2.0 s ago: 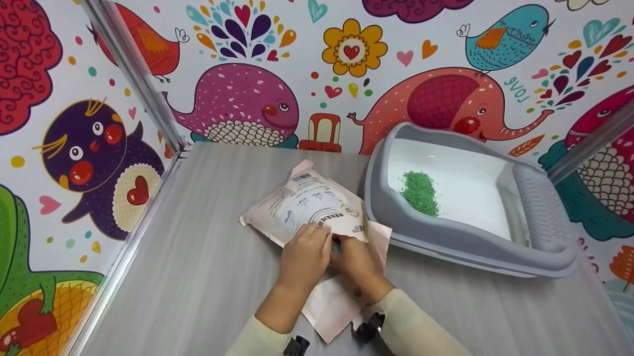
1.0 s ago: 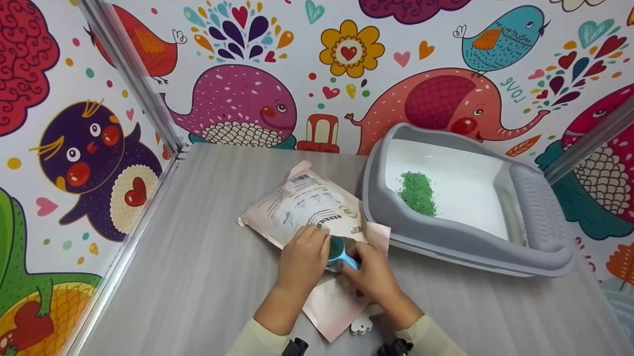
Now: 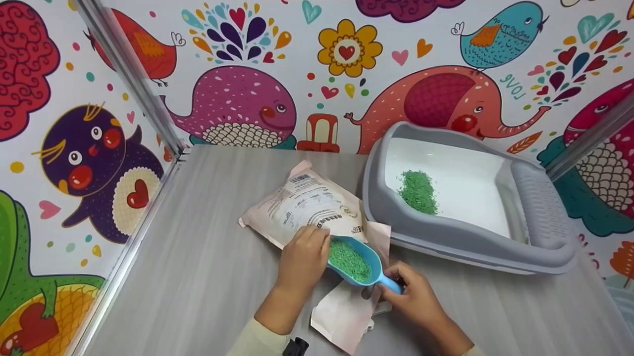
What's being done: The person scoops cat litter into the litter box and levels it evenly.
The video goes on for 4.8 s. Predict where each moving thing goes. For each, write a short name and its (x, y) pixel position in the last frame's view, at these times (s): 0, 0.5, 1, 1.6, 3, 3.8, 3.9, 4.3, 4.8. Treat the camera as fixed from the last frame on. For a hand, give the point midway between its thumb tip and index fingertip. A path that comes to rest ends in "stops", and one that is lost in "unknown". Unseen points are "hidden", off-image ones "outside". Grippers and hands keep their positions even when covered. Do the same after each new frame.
blue plastic scoop: (358, 263) (368, 267) (395, 256) (432, 231) (475, 186) (473, 186) (473, 186) (473, 191) (464, 195)
right hand: (382, 288) (397, 295) (420, 288) (453, 269) (496, 220) (496, 210) (496, 209) (494, 209) (483, 212)

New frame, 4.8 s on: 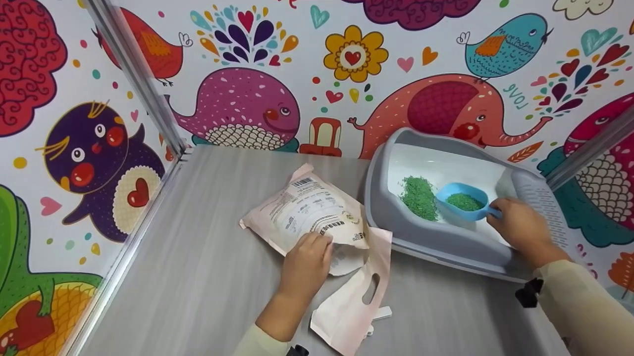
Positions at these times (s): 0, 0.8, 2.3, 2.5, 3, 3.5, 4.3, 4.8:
blue plastic scoop: (466, 203) (469, 199) (482, 188) (481, 188) (481, 190) (475, 189) (465, 186) (443, 205)
right hand: (485, 219) (488, 214) (500, 204) (501, 204) (501, 208) (498, 212) (491, 215) (469, 236)

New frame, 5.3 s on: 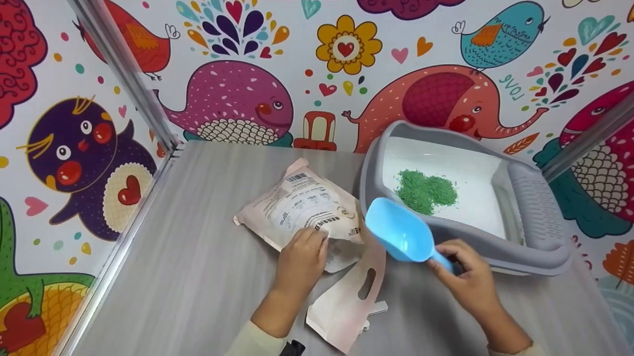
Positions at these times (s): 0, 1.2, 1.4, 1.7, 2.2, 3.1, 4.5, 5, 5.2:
blue plastic scoop: (403, 233) (354, 268) (351, 266) (349, 264) (345, 261) (333, 254) hidden hidden hidden
right hand: (431, 263) (382, 288) (377, 287) (374, 283) (367, 276) (344, 263) (323, 242) stops

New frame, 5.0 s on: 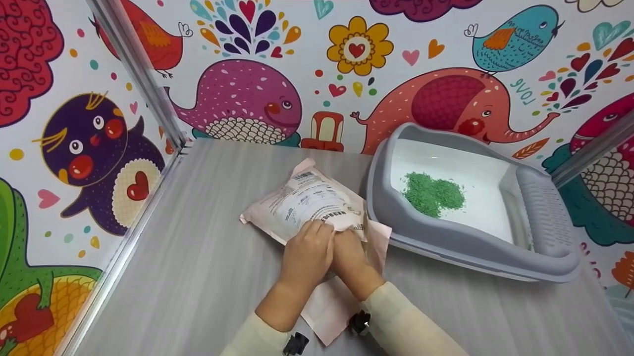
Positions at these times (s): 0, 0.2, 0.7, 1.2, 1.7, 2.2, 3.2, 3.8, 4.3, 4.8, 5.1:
blue plastic scoop: hidden hidden hidden (338, 252) (342, 255) (353, 261) (413, 236) (460, 199) (475, 199) stops
right hand: (329, 244) (328, 244) (328, 243) (334, 255) (354, 269) (375, 282) (445, 267) (487, 230) (503, 223) stops

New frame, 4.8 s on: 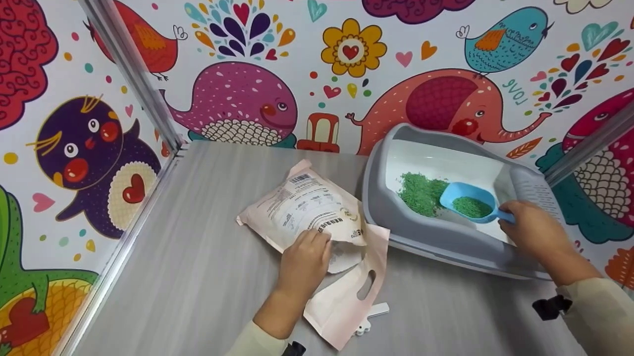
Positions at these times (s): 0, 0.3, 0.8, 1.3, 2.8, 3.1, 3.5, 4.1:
blue plastic scoop: (472, 204) (471, 203) (473, 200) (471, 194) (452, 196) (450, 196) (437, 192) (431, 189)
right hand: (495, 223) (494, 222) (496, 217) (495, 212) (472, 212) (472, 211) (458, 205) (448, 209)

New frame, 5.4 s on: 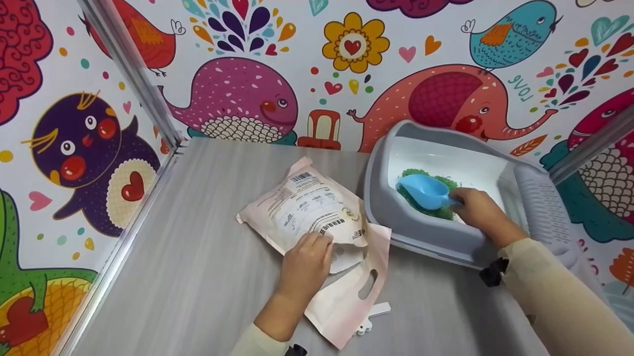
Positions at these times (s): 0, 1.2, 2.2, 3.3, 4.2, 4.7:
blue plastic scoop: (427, 192) (426, 199) (462, 189) (433, 188) (435, 205) (446, 204)
right hand: (449, 208) (450, 214) (480, 207) (449, 200) (462, 219) (474, 221)

